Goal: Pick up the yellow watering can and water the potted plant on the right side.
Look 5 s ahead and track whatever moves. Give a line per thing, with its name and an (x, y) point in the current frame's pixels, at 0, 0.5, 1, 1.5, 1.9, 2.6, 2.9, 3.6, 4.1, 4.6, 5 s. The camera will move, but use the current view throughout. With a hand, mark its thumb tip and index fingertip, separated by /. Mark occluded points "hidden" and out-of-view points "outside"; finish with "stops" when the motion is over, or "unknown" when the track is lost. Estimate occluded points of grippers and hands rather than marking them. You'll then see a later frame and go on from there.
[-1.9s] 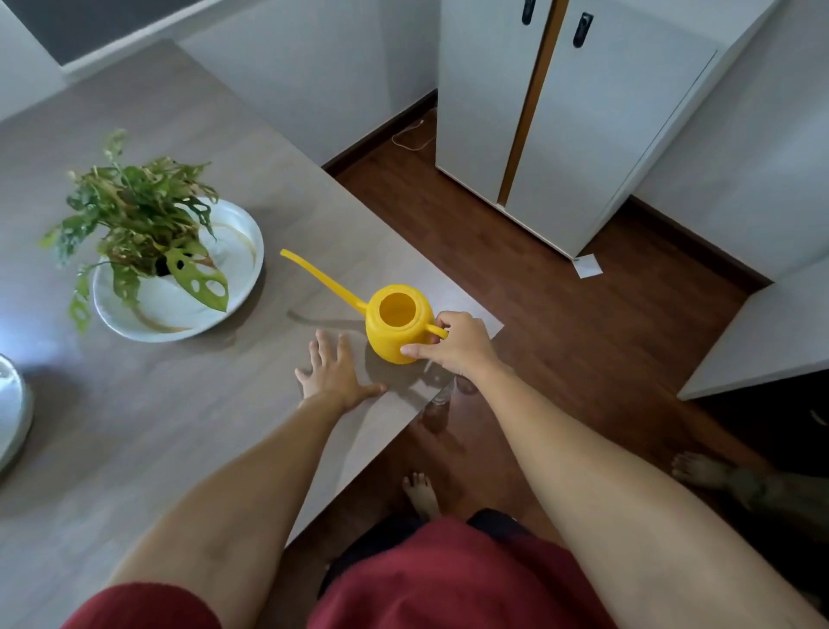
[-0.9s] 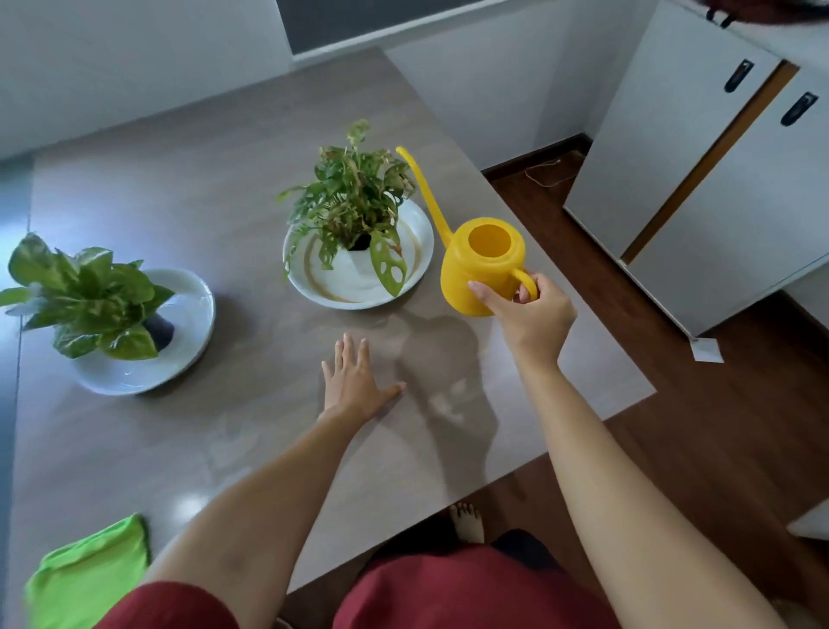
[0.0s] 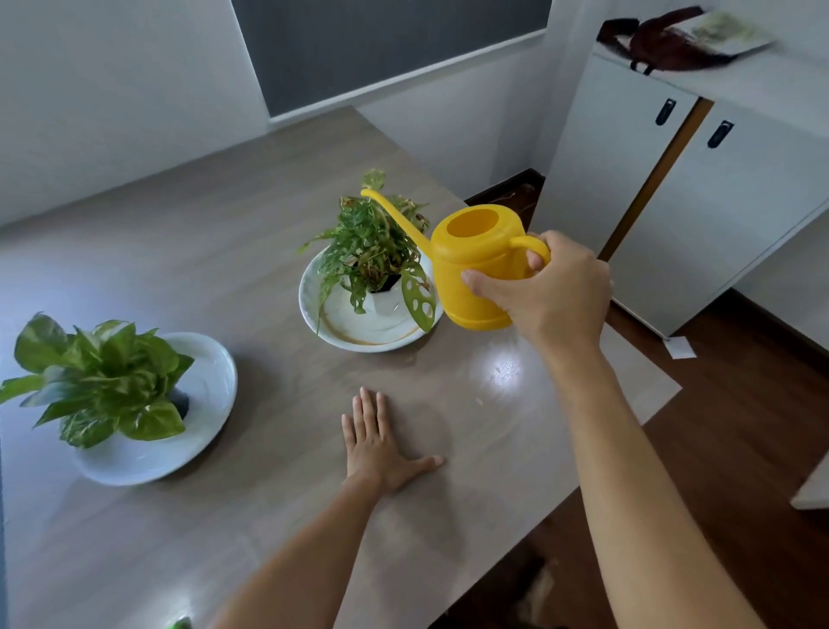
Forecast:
yellow watering can: (477, 266) (475, 246) (477, 242) (475, 236) (468, 240) (469, 259) (472, 265) (489, 269) (499, 260) (489, 237) (475, 234)
right hand: (462, 270)/(524, 274) (455, 244)/(525, 241) (453, 244)/(521, 224) (454, 241)/(521, 223) (445, 246)/(514, 225) (448, 263)/(521, 249) (451, 268)/(520, 252) (467, 274)/(538, 256) (481, 265)/(550, 254) (470, 242)/(533, 226) (454, 235)/(519, 223)

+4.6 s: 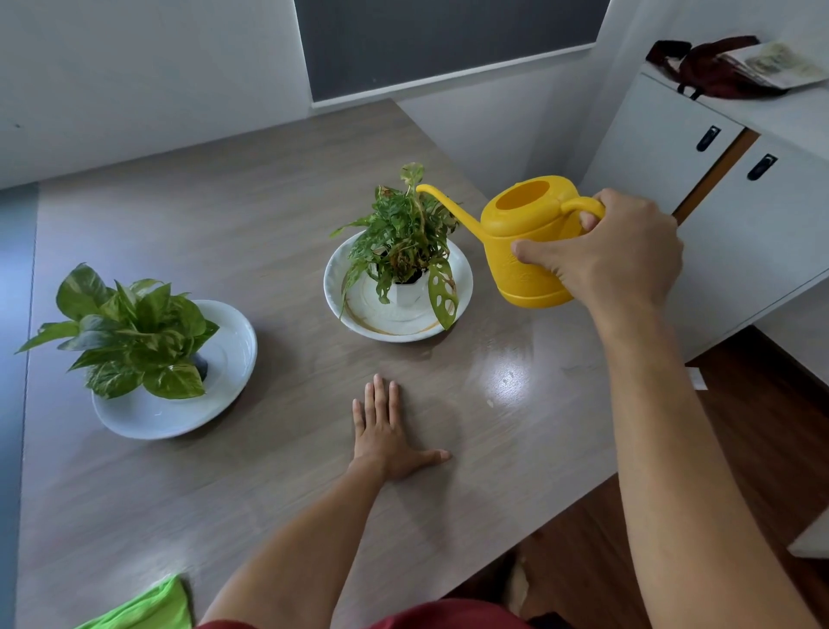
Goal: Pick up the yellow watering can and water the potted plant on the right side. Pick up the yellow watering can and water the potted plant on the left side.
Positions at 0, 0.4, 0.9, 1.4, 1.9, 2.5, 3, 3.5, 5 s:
yellow watering can: (531, 239) (518, 234) (503, 253) (417, 264) (256, 295) (197, 323) (198, 324) (190, 322) (150, 298)
left hand: (453, 451)/(388, 381) (451, 452)/(389, 381) (451, 452)/(389, 380) (404, 436)/(350, 390) (292, 474)/(228, 456) (283, 480)/(217, 467) stops
right hand: (510, 242)/(575, 234) (496, 233)/(562, 228) (484, 253)/(543, 260) (401, 269)/(456, 269) (245, 306)/(317, 292) (180, 336)/(265, 303) (176, 336)/(261, 295) (164, 340)/(247, 291) (109, 315)/(191, 255)

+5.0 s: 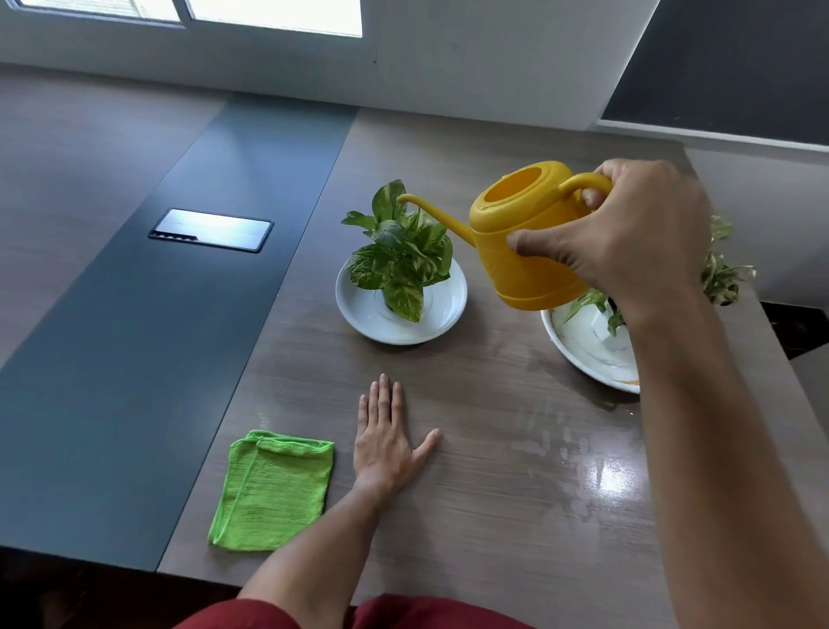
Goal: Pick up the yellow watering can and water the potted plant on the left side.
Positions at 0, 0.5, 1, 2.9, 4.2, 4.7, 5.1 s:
yellow watering can: (528, 235) (529, 226) (547, 227) (542, 243) (493, 196) (512, 211) (512, 256)
right hand: (498, 233)/(579, 215) (495, 223)/(578, 202) (532, 214)/(597, 211) (531, 218)/(589, 212) (509, 161)/(539, 151) (472, 205)/(540, 159) (489, 255)/(568, 247)

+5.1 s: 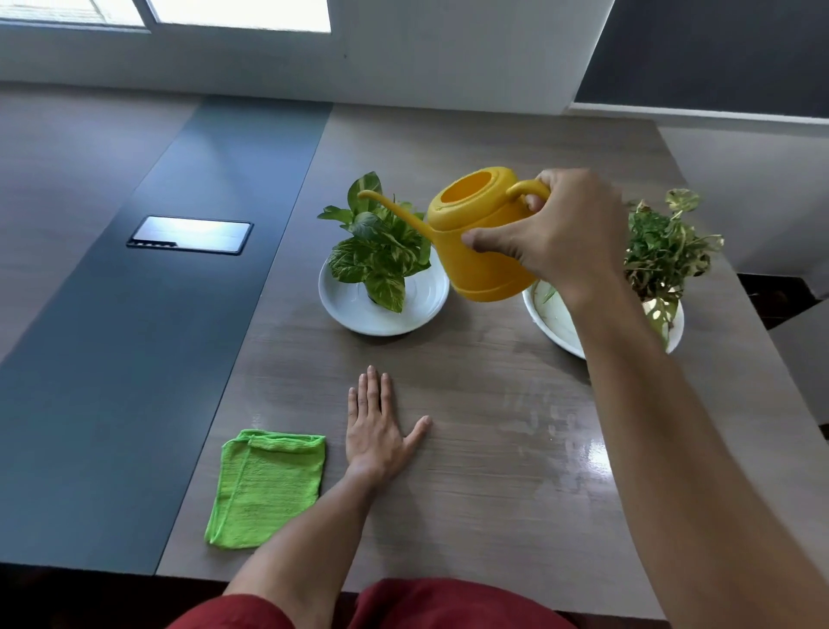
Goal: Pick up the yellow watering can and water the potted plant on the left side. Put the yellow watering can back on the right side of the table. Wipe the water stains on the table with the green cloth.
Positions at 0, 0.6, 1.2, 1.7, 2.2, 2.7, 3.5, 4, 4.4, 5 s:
yellow watering can: (477, 233) (551, 308) (741, 429) outside outside outside stops
left hand: (425, 415)/(379, 375) (439, 412)/(395, 372) (635, 479)/(595, 420) (741, 536)/(687, 463) (754, 545)/(699, 469) (758, 545)/(704, 469) (720, 515)/(675, 456) (539, 477)/(506, 429) (382, 470)/(356, 436) (319, 478)/(299, 437)
right hand: (457, 235)/(531, 222) (564, 330)/(612, 353) (785, 468)/(821, 474) outside outside outside outside (594, 494)/(615, 458) (469, 481)/(492, 445) (470, 483)/(493, 446)

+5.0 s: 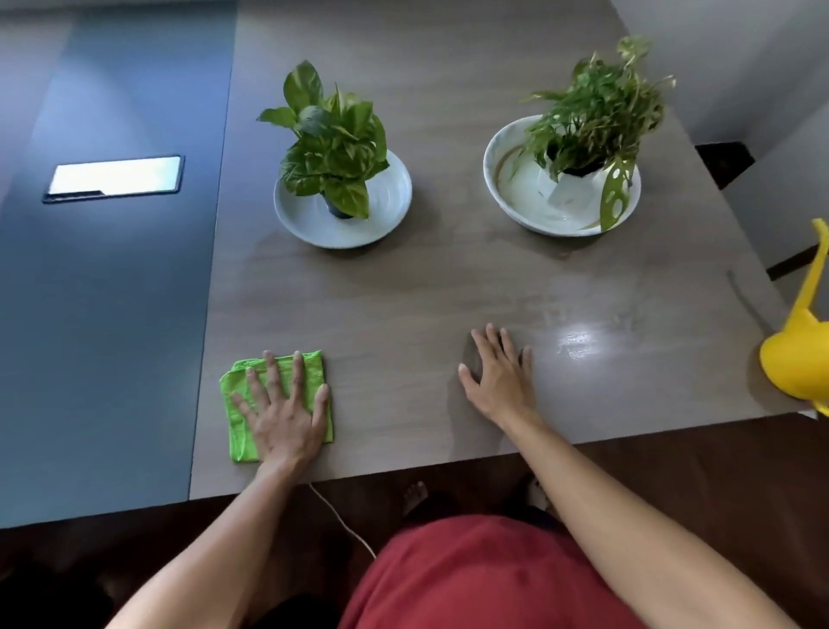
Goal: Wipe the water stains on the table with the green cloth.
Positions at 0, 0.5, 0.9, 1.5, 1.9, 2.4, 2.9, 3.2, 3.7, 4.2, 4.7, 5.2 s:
green cloth: (276, 406) (371, 348) (481, 292) (585, 284) (651, 281) (670, 317) (669, 317) (676, 290) (711, 278) (705, 306) (673, 364) (685, 327)
left hand: (322, 388)/(293, 358) (427, 333)/(404, 303) (544, 277)/(518, 251) (661, 270)/(630, 243) (729, 279)/(709, 248) (749, 326)/(728, 293) (627, 291)/(623, 255) stops
right hand: (463, 363)/(479, 328) (553, 363)/(560, 335) (664, 365)/(676, 345) (707, 375)/(720, 348) (712, 389)/(728, 361) (749, 372)/(760, 355) (664, 304)/(684, 285) (667, 275)/(689, 254) (697, 264)/(721, 247) (691, 291)/(715, 273) (668, 351)/(693, 324) (677, 312)/(704, 290)

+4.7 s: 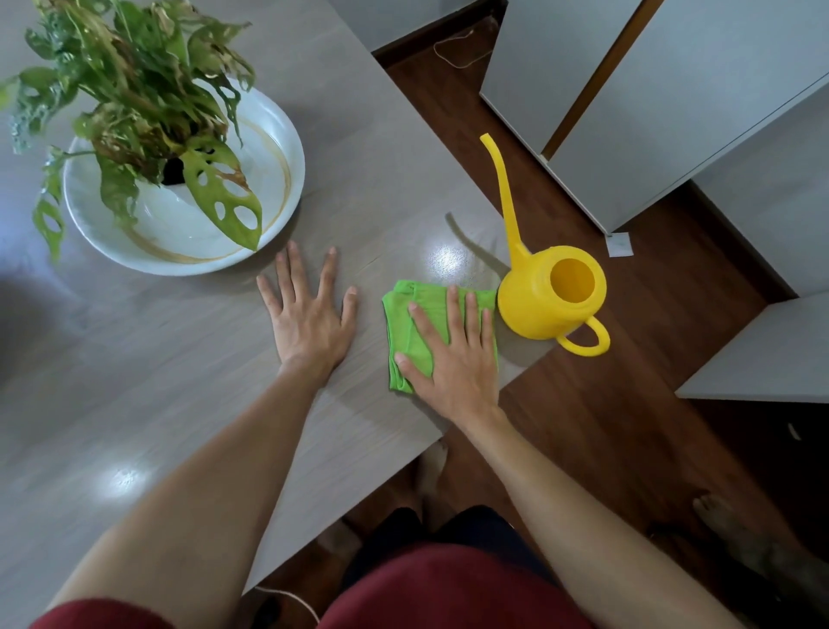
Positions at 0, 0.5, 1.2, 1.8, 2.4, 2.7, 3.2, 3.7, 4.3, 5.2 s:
green cloth: (439, 337) (439, 284) (386, 148) (447, 216) (440, 299) (440, 327) (377, 383) (213, 488) outside outside
left hand: (349, 288)/(325, 248) (348, 290)/(324, 251) (348, 289)/(323, 250) (348, 287)/(323, 249) (343, 305)/(314, 269) (334, 364)/(300, 330) (190, 448)/(145, 422) outside outside outside
right hand: (404, 353)/(422, 305) (402, 297)/(425, 254) (349, 159)/(370, 122) (414, 226)/(446, 193) (403, 315)/(425, 269) (403, 349)/(419, 298) (343, 413)/(353, 356) (180, 530)/(177, 462) outside outside

